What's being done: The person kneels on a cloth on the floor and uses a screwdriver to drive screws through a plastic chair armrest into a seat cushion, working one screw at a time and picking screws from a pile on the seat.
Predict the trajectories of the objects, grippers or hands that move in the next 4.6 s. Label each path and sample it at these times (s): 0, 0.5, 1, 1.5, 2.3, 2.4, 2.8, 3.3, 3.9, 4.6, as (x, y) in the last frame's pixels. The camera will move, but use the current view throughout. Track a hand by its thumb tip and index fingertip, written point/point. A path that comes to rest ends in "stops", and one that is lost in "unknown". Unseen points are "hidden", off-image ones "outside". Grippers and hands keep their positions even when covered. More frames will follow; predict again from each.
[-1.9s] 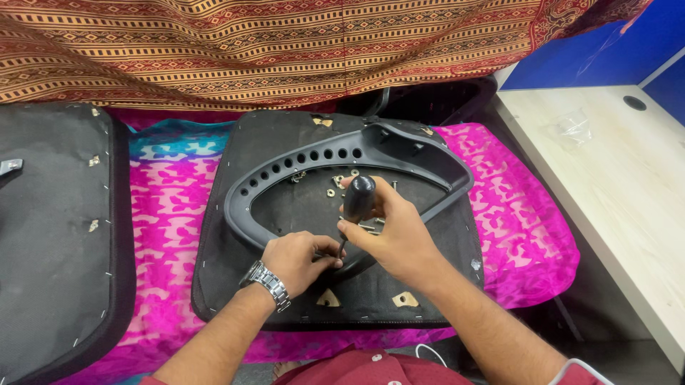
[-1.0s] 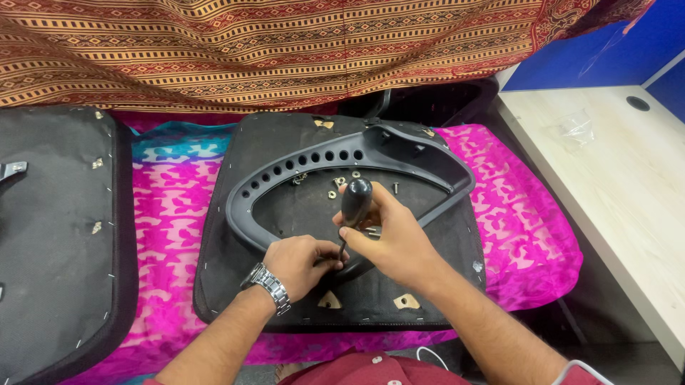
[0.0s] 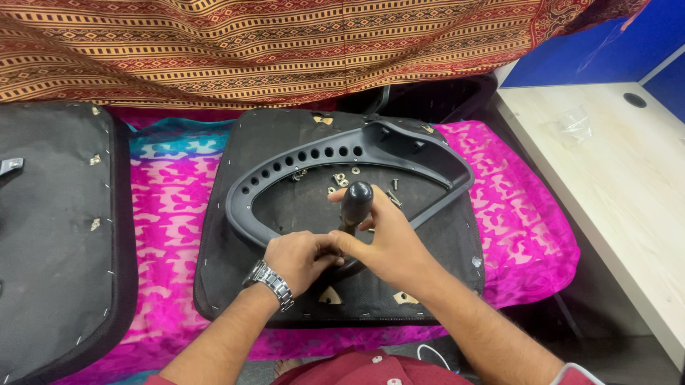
right hand: (335, 239)/(336, 201) (337, 241)/(338, 207) (344, 231)/(343, 193) (343, 238)/(334, 199) (345, 234)/(338, 197) (335, 236)/(336, 197) (335, 235)/(335, 192) (334, 239)/(335, 204) (338, 231)/(336, 183) (335, 232)/(338, 203)

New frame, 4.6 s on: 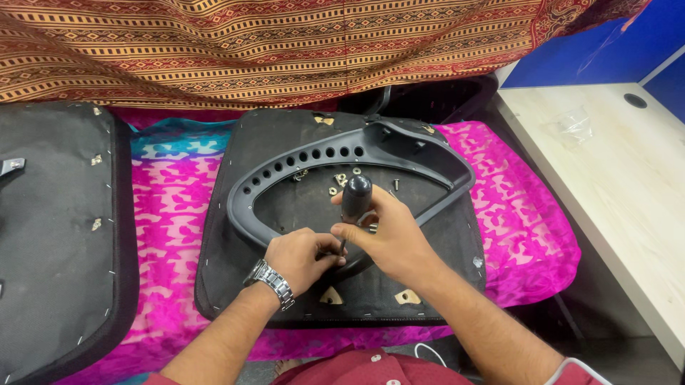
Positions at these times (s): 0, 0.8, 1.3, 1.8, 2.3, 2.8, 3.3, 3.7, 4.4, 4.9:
right hand: (337, 231)/(339, 202) (334, 231)/(341, 206) (337, 235)/(338, 204) (341, 231)/(337, 192) (344, 228)/(337, 186) (337, 235)/(339, 195) (339, 235)/(337, 200) (341, 236)/(339, 199) stops

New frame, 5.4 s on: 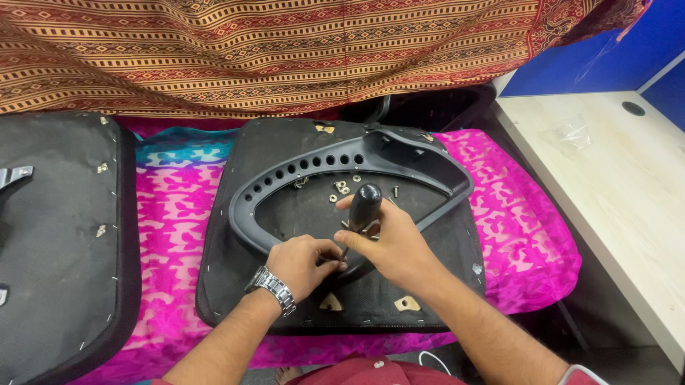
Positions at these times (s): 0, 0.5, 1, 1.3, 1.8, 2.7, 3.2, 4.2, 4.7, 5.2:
right hand: (342, 239)/(344, 210) (341, 236)/(343, 198) (349, 239)/(341, 198) (339, 243)/(338, 212) (339, 240)/(337, 204) (344, 235)/(337, 199) (351, 237)/(343, 197) (338, 241)/(340, 204) (337, 235)/(339, 202) (344, 230)/(350, 195)

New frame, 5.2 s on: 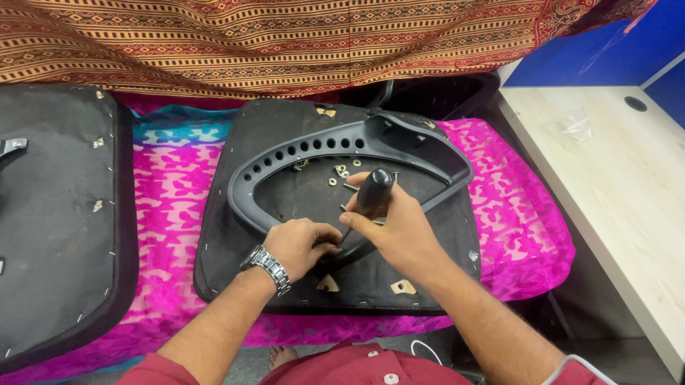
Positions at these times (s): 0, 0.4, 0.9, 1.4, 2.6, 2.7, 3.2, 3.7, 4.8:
black-handled screwdriver: (369, 199) (376, 191) (390, 184) (384, 188) (392, 184) (394, 183) (395, 182) (399, 182) (403, 182)
left hand: (333, 247)/(337, 241) (333, 246)/(340, 239) (336, 243)/(334, 244) (331, 249)/(333, 250) (330, 261)/(334, 254) (331, 259)/(332, 252) (328, 258)/(329, 256) (333, 256)/(336, 251) (341, 254)/(340, 250)
right hand: (344, 219)/(350, 185) (354, 206)/(363, 173) (367, 198)/(378, 168) (360, 202)/(371, 171) (368, 199)/(379, 168) (370, 196)/(383, 165) (371, 195)/(384, 165) (376, 195)/(389, 164) (379, 194)/(392, 164)

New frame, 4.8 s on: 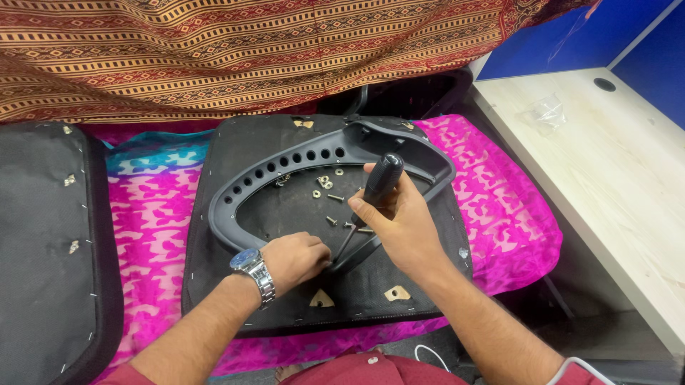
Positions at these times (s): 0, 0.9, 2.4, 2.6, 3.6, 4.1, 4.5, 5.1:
black-handled screwdriver: (378, 188) (378, 188) (379, 203) (378, 204) (377, 233) (376, 230) (380, 229) (383, 229)
left hand: (325, 265)/(324, 261) (327, 265)/(324, 262) (319, 251)/(320, 256) (318, 252)/(320, 256) (305, 251)/(320, 257) (303, 253)/(319, 262) (309, 247)/(319, 253) (311, 248)/(321, 250)
right hand: (354, 203)/(366, 171) (354, 203)/(366, 172) (358, 213)/(368, 185) (356, 216)/(366, 188) (356, 250)/(364, 221) (362, 251)/(367, 216) (364, 249)/(371, 217) (367, 248)/(374, 217)

